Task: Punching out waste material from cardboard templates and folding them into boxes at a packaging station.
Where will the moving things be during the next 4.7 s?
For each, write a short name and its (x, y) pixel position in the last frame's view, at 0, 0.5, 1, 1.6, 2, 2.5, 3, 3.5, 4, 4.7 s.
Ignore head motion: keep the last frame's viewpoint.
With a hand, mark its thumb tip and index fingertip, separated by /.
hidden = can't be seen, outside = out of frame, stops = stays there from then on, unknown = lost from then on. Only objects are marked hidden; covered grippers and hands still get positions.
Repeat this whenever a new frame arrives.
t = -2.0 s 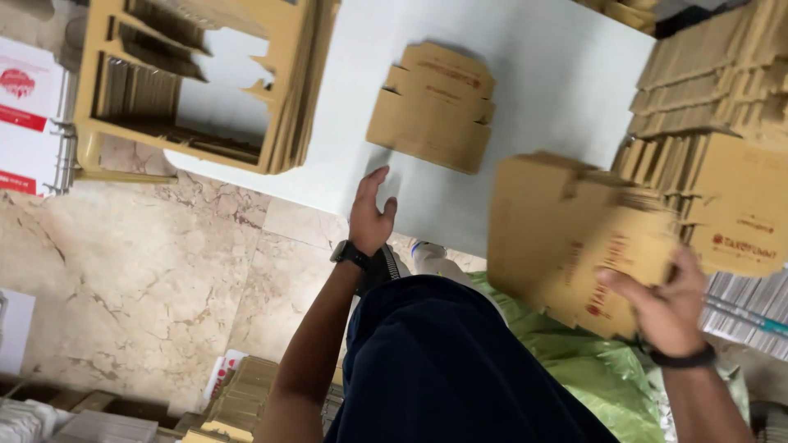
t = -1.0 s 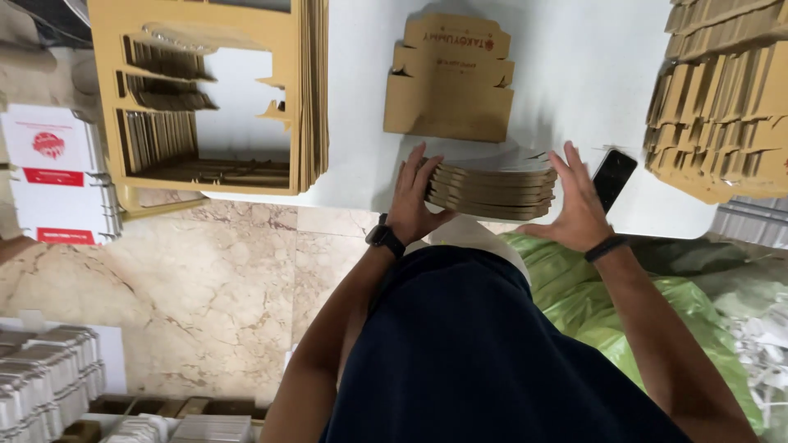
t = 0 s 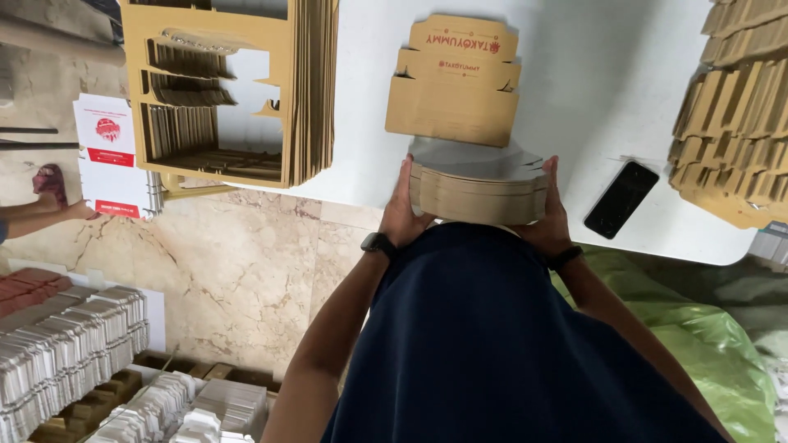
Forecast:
stack of brown printed cardboard box blanks: (478, 188) (473, 193) (474, 198) (493, 187) (498, 108) (496, 81) (495, 88) (482, 85) (469, 85) (460, 80)
left hand: (439, 211)/(406, 156) (431, 212)/(413, 157) (416, 207)/(419, 164) (420, 206)/(414, 162) (422, 120)/(399, 94) (409, 81)/(391, 68) (404, 78)/(390, 72) (406, 87)/(383, 83) (421, 88)/(398, 94) (413, 66)/(396, 75)
right hand: (500, 221)/(556, 159) (529, 206)/(542, 169) (527, 197)/(544, 151) (533, 210)/(543, 182) (546, 150)/(545, 125) (538, 113)/(537, 105) (541, 121)/(536, 108) (513, 108)/(509, 95) (496, 102)/(512, 107) (607, 148)/(605, 145)

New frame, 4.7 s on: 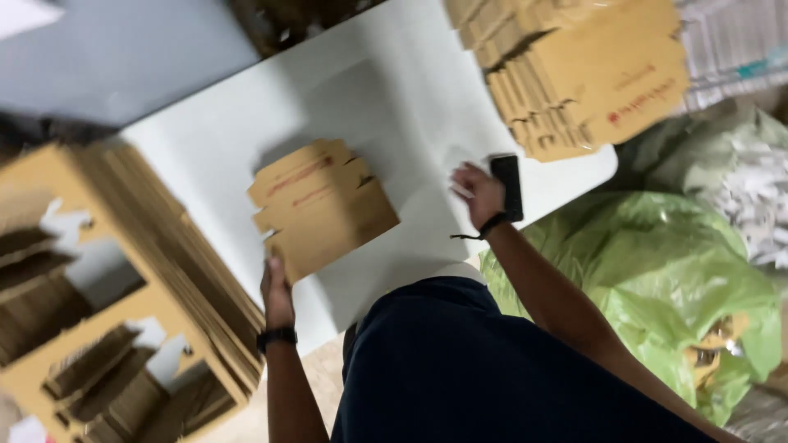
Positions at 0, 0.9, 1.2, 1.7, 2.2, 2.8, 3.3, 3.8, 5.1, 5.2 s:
stack of brown printed cardboard box blanks: (606, 76) (601, 69) (607, 68) (615, 67) (632, 73) (568, 206) (397, 297) (416, 281) (414, 273) (415, 274)
left hand: (277, 242)/(272, 245) (300, 300)/(280, 292) (303, 299)/(283, 291) (303, 305)/(282, 300) (300, 313)/(278, 306) (332, 330)/(291, 321) (410, 318)/(349, 297) (406, 314)/(347, 294) (390, 310)/(354, 293) (388, 310)/(355, 295)
right hand: (464, 173)/(463, 167) (659, 87)/(643, 102) (665, 81)/(652, 98) (672, 70)/(661, 77) (686, 87)/(682, 76) (600, 228)/(613, 178) (418, 314)/(401, 291) (458, 293)/(448, 234) (455, 267)/(446, 224) (454, 265)/(444, 232)

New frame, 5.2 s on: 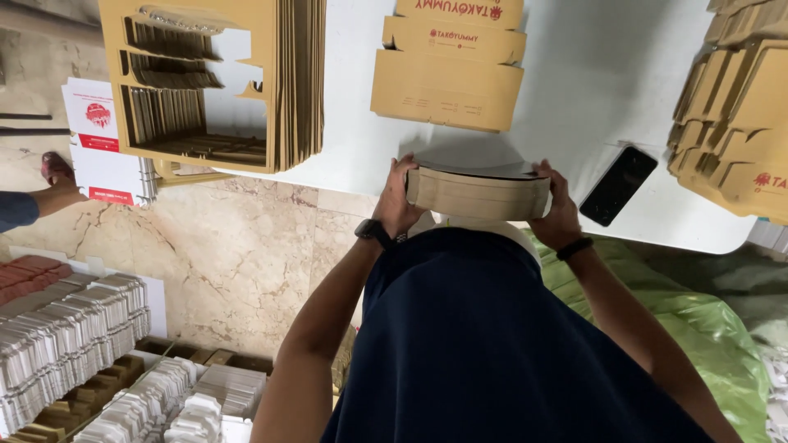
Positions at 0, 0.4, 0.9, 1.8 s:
stack of brown printed cardboard box blanks: (478, 191) (488, 159) (452, 48) (445, 32)
left hand: (431, 202)/(417, 163) (443, 187)/(407, 139) (408, 33)/(376, 16) (382, 62)/(365, 56)
right hand: (520, 208)/(541, 169) (535, 180)/(558, 144) (507, 29)/(511, 32) (511, 21)/(510, 22)

